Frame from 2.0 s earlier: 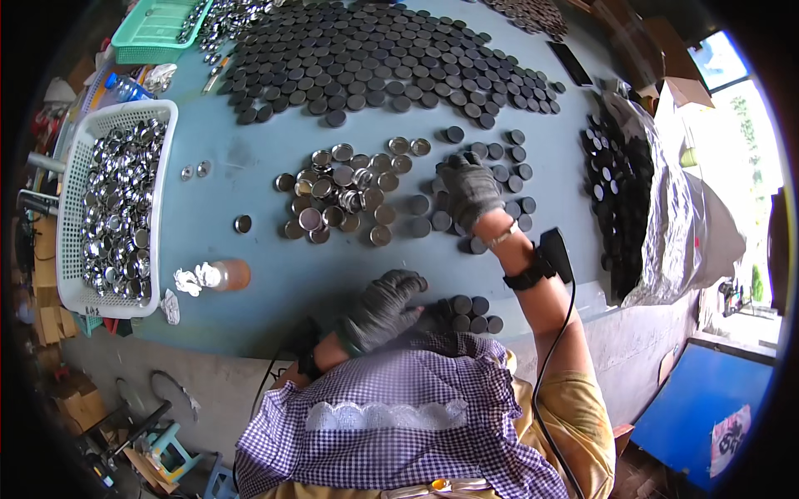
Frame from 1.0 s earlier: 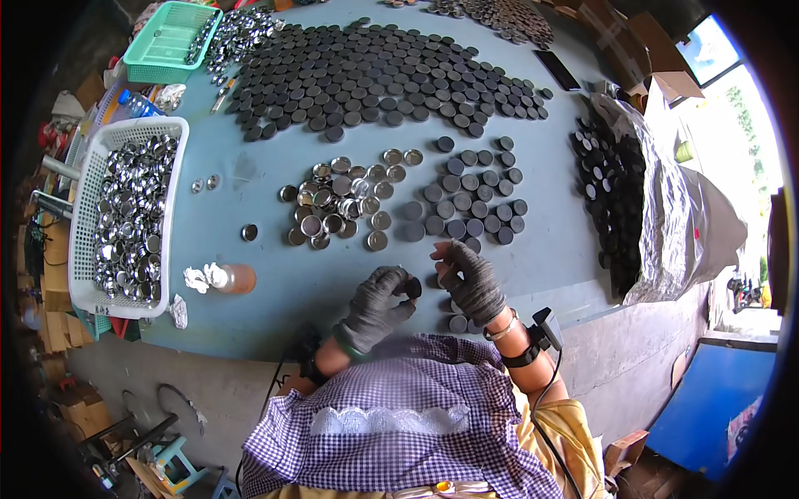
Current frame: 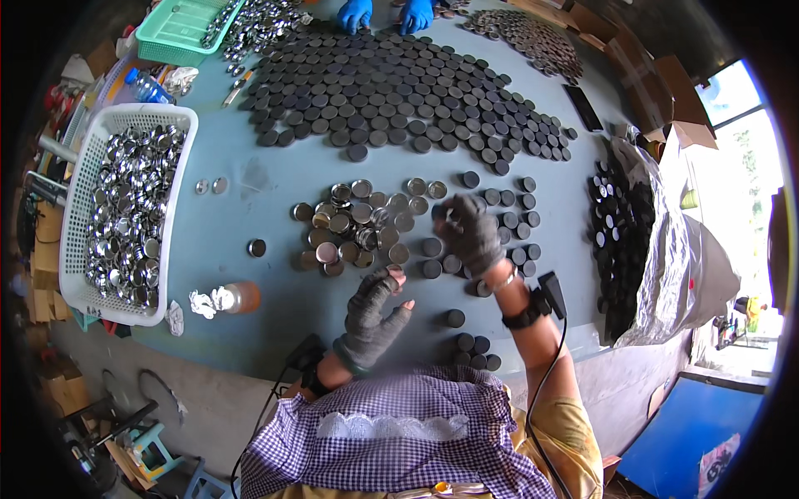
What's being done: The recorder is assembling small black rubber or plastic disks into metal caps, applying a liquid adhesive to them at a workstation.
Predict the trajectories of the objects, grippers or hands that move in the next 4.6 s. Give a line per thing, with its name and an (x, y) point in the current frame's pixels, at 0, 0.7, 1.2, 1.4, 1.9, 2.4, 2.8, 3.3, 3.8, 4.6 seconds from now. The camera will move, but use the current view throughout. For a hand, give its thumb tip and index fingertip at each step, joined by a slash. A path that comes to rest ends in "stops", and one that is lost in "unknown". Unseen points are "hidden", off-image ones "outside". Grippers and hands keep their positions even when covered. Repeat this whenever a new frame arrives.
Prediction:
black round cap: (454, 318) (451, 336) (440, 313) (433, 310) (425, 270) (422, 206) (432, 226) stops
black round cap: (464, 342) (464, 342) (464, 342) (464, 342) (464, 342) (464, 342) (465, 339) (447, 319) (434, 310) (425, 252)
left hand: (407, 301)/(402, 276) (454, 326)/(464, 307) (434, 324)/(432, 299) (430, 321)/(426, 297) (412, 302)/(405, 280) (407, 306)/(402, 286) (453, 344)/(471, 330) (441, 327)/(444, 306) (435, 324)/(434, 298) (413, 296)/(402, 264)
right hand: (439, 224)/(443, 210) (455, 255)/(456, 233) (460, 302)/(457, 271) (450, 306)/(443, 285) (423, 288)/(423, 268) (424, 208)/(418, 197) (457, 256)/(460, 236) (462, 310)/(454, 298) (448, 300)/(450, 283) (422, 270)/(422, 249)

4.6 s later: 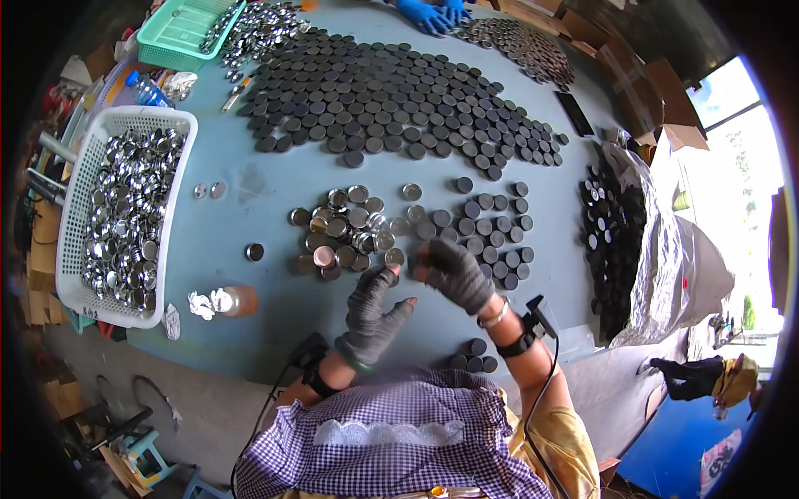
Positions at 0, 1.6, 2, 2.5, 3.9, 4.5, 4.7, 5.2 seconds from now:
black round cap: (421, 256) (425, 211) (425, 211) (425, 211) (425, 211) (425, 211) hidden hidden
black round cap: hidden (440, 325) (421, 307) (412, 215) (414, 226) (414, 226) hidden hidden
black round cap: hidden hidden hidden hidden (434, 313) (410, 276) (401, 238) (405, 226)
left hand: (409, 300)/(398, 268) (431, 337)/(433, 312) (417, 319)/(415, 295) (387, 304)/(377, 280) (430, 325)/(429, 301) (404, 306)/(397, 282) (392, 308)/(386, 285) (436, 344)/(442, 325)
right hand: (418, 274)/(418, 254) (458, 313)/(450, 292) (424, 315)/(419, 297) (414, 236)/(409, 220) (462, 307)/(459, 276) (409, 289)/(409, 272) (400, 252)/(400, 231) (404, 250)/(397, 227)

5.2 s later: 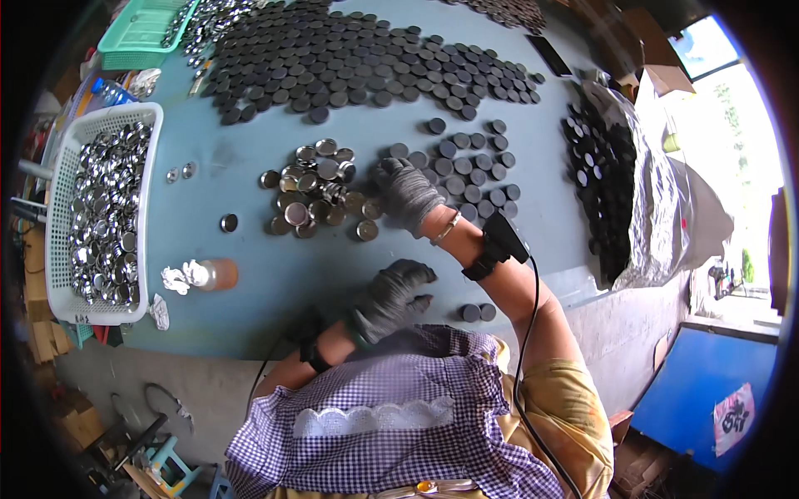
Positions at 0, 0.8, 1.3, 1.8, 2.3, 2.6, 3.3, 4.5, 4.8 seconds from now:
black round cap: hidden hidden hidden hidden hidden hidden hidden (375, 212) (377, 192)
left hand: (426, 295)/(429, 273) (427, 277)/(426, 259) (347, 291)/(329, 284) (326, 312)/(309, 304) (319, 317)/(302, 310) (308, 327)/(291, 322) (323, 339)/(305, 332) (403, 296)/(397, 280) (401, 298)/(398, 283)
right hand: (383, 200)/(373, 177) (423, 268)/(418, 262) (313, 278)/(300, 281) (288, 317)/(280, 318) (286, 321)/(280, 319) (277, 339)/(273, 334) (292, 348)/(287, 339) (378, 218)/(377, 205) (374, 211)/(367, 198)

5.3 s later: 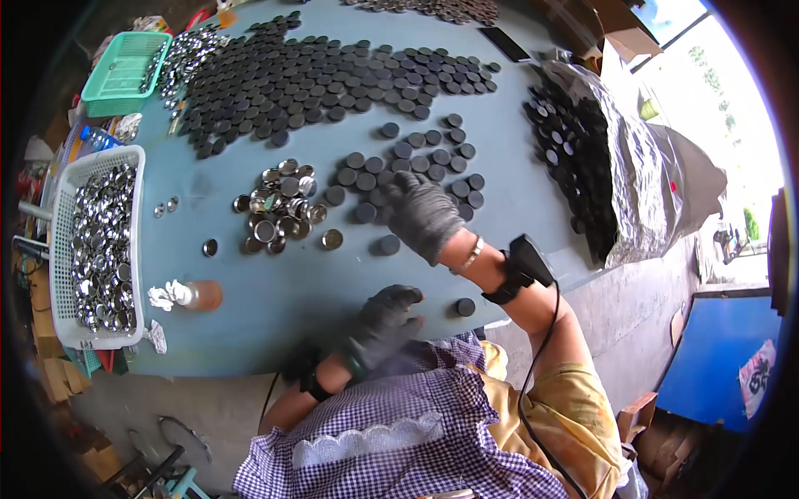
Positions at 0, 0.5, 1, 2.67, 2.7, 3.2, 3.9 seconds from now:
black round cap: (372, 287) (387, 284) (403, 280) (328, 242) (330, 242) (353, 237) (367, 243)
left hand: (418, 316)/(416, 296) (461, 301)/(477, 281) (400, 286)/(398, 267) (305, 281)/(287, 263) (299, 280)/(283, 264) (303, 276)/(290, 262) (397, 265)/(367, 214)
right hand: (392, 209)/(388, 190) (465, 261)/(467, 250) (410, 279)/(396, 276) (340, 249)/(336, 241) (340, 249)/(336, 241) (360, 237)/(360, 233) (448, 260)/(465, 215)

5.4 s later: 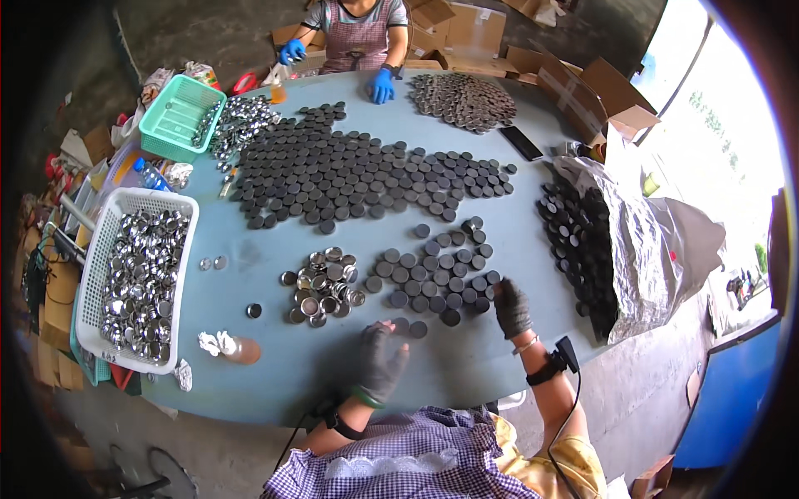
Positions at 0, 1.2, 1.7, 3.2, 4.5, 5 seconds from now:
black round cap: hidden (411, 364) (406, 371) (355, 292) hidden hidden
left hand: (403, 347)/(391, 328) (405, 377)/(401, 356) (405, 384)/(397, 360) (374, 360)/(357, 339) (436, 325)/(407, 271) (439, 314)/(409, 268)
right hand: (494, 287)/(495, 285) (423, 366)/(413, 361) (419, 368)/(404, 368) (368, 303)/(366, 289) (460, 316)/(477, 266) (433, 242)/(433, 224)

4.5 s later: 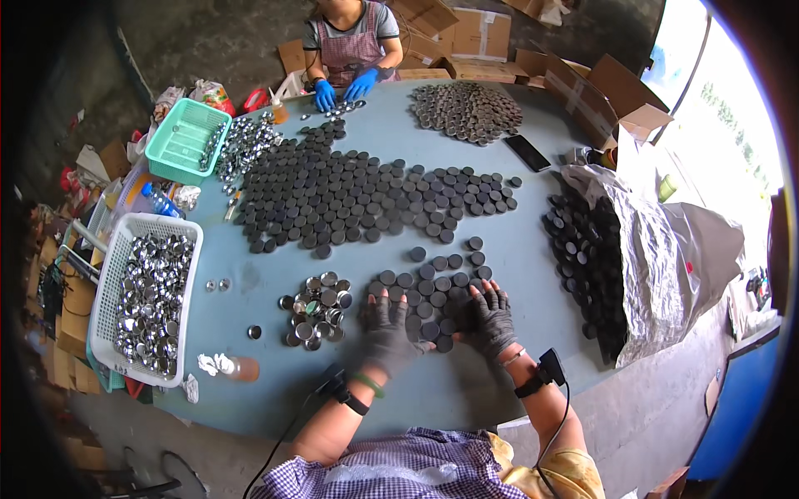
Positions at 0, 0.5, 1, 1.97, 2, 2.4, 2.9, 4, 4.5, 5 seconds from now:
bunch of black round caps: (434, 293) (433, 291) (428, 293) (437, 286) (436, 285) (418, 242) (411, 218) (397, 193) (368, 194) (368, 194)
left hand: (431, 347)/(401, 295) (433, 338)/(401, 292) (429, 331)/(400, 292) (443, 353)/(417, 303) (444, 352)/(418, 302) (432, 300)/(398, 259) (421, 259)/(384, 231) (421, 227)/(395, 208) (366, 379)/(354, 360) (350, 384)/(340, 372)
right hand: (457, 338)/(473, 287) (430, 263)/(430, 245) (427, 269)/(423, 254) (460, 344)/(479, 292) (455, 339)/(473, 287) (436, 292)/(454, 246) (420, 257)/(434, 215) (403, 218)/(420, 185) (341, 277)/(332, 237) (308, 239)/(310, 207)

